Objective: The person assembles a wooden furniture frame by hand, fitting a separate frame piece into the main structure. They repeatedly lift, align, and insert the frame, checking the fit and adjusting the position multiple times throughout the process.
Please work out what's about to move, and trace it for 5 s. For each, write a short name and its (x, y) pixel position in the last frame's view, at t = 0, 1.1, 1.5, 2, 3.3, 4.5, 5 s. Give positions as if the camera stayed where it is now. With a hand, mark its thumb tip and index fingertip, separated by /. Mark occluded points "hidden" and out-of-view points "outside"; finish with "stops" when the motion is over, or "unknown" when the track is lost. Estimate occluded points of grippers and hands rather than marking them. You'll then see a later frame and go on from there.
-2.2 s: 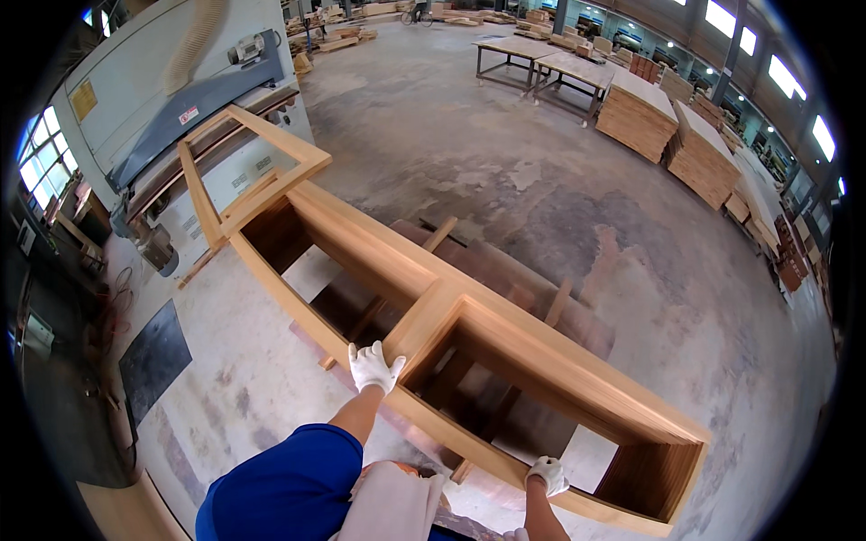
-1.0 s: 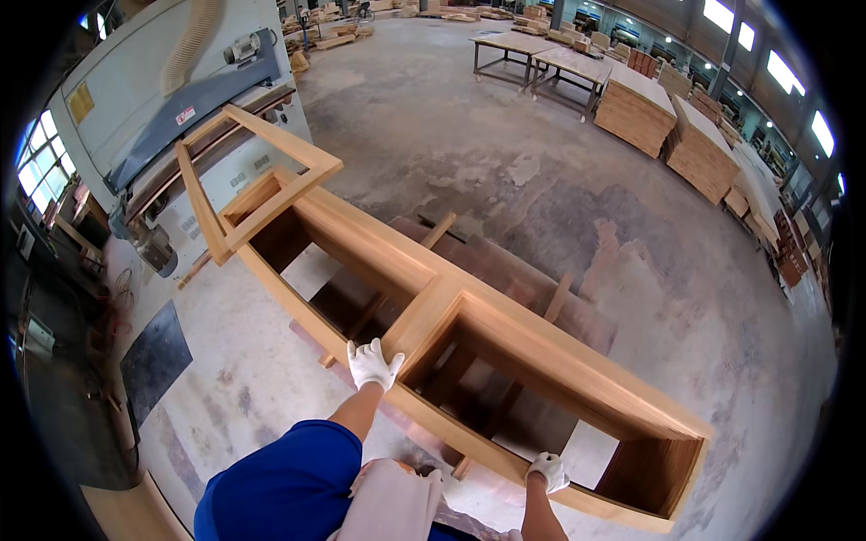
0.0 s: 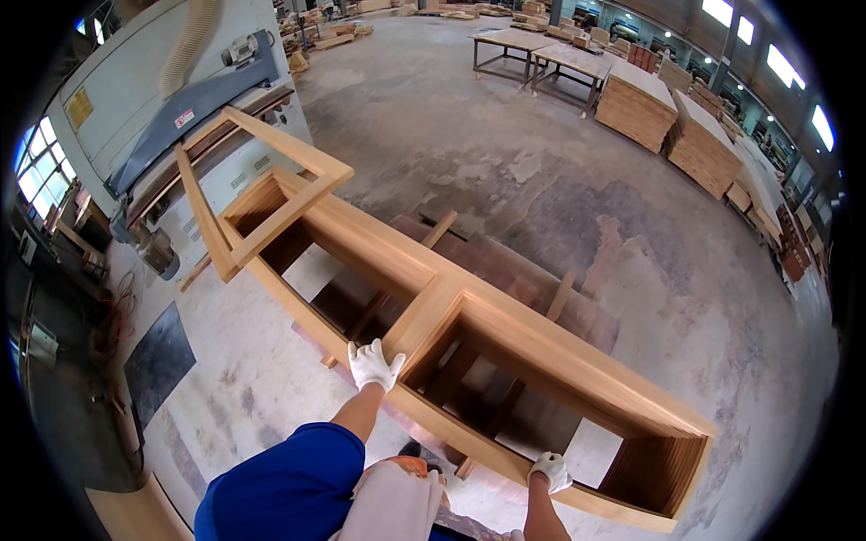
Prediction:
long wooden frame with crossbar: (252, 179) (252, 179) (252, 179) (252, 179) (252, 179) (280, 244) (265, 251)
left hand: (401, 355)/(376, 346) (402, 358)/(376, 346) (409, 374)/(385, 349) (442, 443)/(446, 411) (402, 396)/(389, 373) (272, 318)/(283, 314) (280, 328)/(292, 324)
right hand: (551, 455)/(546, 461) (552, 455)/(550, 461) (547, 455)/(544, 459) (539, 449)/(534, 455) (508, 476)/(525, 460) (521, 481)/(537, 453) (522, 480)/(537, 455)

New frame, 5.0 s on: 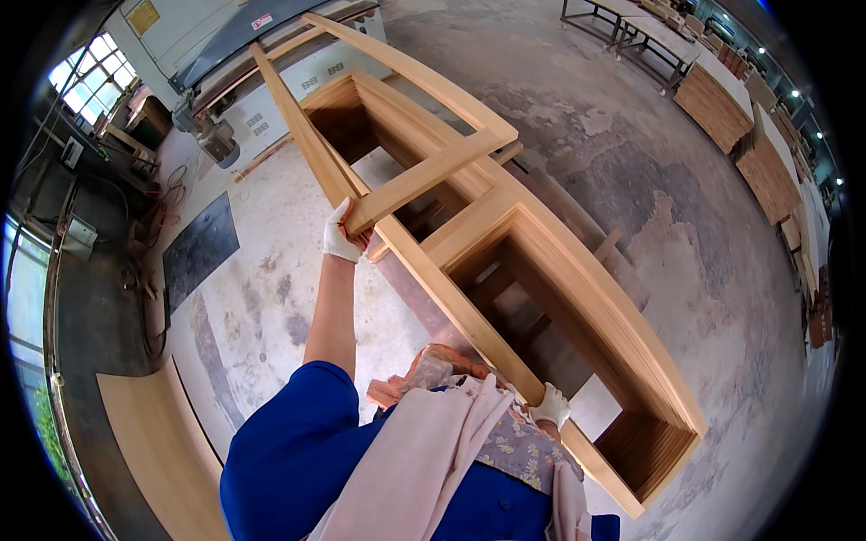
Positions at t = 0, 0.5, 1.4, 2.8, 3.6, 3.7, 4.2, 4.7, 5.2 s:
long wooden frame with crossbar: (363, 105) (364, 108) (370, 109) (374, 119) (378, 124) (378, 126) (382, 131) (419, 158) (490, 225)
left hand: (345, 197)/(356, 197) (338, 195)/(361, 192) (360, 211)/(378, 211) (387, 248)/(402, 243) (397, 268)/(416, 262) (398, 271)/(417, 264) (405, 284)/(424, 278) (437, 285)/(460, 281) (411, 229)/(424, 234)
right hand: (526, 407)/(547, 386) (526, 407)/(547, 385) (514, 317)/(522, 300) (466, 235)/(462, 236) (478, 257)/(481, 254) (480, 260)/(482, 257) (490, 274)/(488, 272) (597, 356)/(586, 347) (659, 467)/(657, 464)

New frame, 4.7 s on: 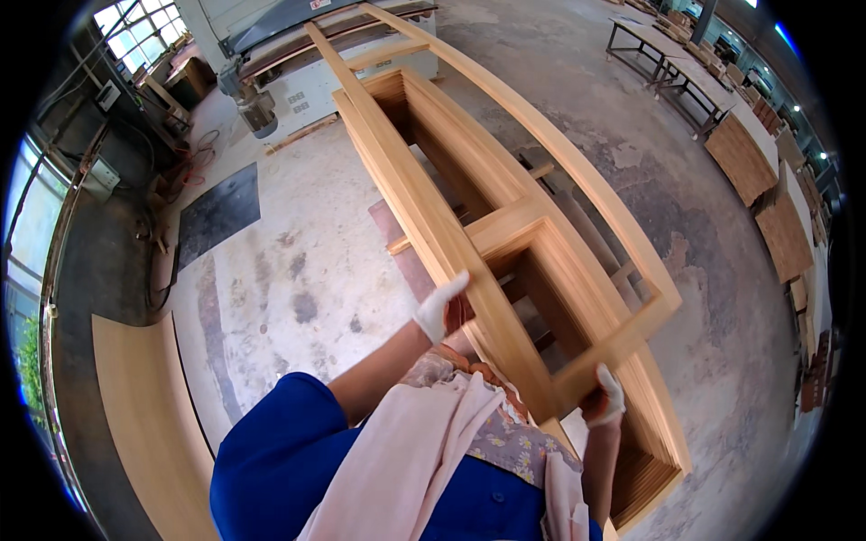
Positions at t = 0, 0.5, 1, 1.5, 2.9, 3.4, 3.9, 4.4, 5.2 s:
long wooden frame with crossbar: (460, 156) (529, 242) (555, 295) (555, 304) (570, 351) (625, 388) (595, 355) (600, 334) (600, 334)
left hand: (462, 274)/(483, 275) (442, 221)/(453, 228) (478, 308)/(484, 309) (480, 314)/(485, 316) (465, 342)/(461, 341) (468, 348)/(464, 343) (483, 349)/(472, 348) (460, 287)/(441, 259) (441, 223)/(437, 224)
right hand: (600, 369)/(591, 360) (640, 495)/(638, 493) (651, 525)/(647, 522) (653, 525)/(649, 522) (621, 509)/(636, 518) (613, 521)/(620, 526) (611, 519)/(622, 527) (577, 445)/(595, 447) (553, 405)/(545, 414)

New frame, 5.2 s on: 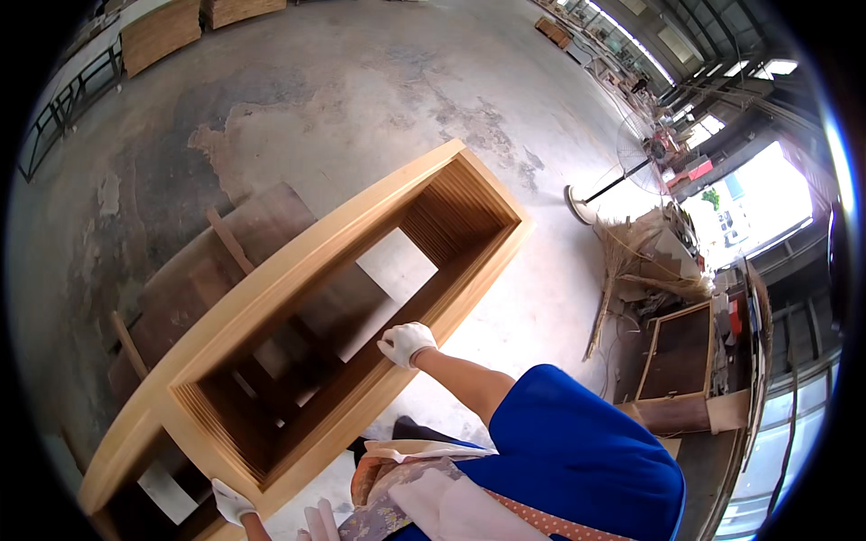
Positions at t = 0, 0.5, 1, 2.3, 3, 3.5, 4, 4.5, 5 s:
left hand: (214, 480)/(214, 479) (201, 473)/(214, 485) (206, 474)/(214, 481) (212, 462)/(226, 471) (213, 458)/(226, 465) (214, 461)/(227, 468) (210, 461)/(224, 468) (204, 462)/(216, 471) (204, 464)/(213, 470)
right hand: (381, 344)/(391, 347) (376, 341)/(384, 347) (373, 340)/(382, 344) (384, 327)/(392, 327) (387, 322)/(395, 323) (387, 320)/(395, 321) (385, 321)/(394, 322) stops

